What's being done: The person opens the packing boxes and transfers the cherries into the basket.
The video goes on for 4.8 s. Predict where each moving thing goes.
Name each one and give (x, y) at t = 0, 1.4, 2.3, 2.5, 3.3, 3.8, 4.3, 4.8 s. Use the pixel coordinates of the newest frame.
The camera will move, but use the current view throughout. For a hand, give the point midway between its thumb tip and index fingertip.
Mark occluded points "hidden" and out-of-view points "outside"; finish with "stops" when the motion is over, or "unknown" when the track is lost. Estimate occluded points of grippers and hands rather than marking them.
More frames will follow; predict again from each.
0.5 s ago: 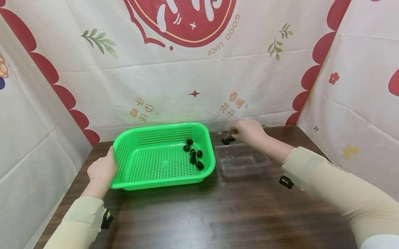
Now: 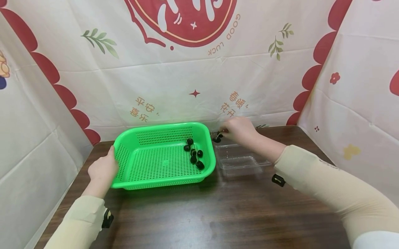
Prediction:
pair of dark cherries: (218, 138) (188, 147) (184, 156) (184, 157) (184, 159) (184, 159) (183, 162) (183, 162)
right hand: (228, 133) (198, 142) (191, 150) (193, 151) (195, 147) (195, 147) (195, 146) (196, 150)

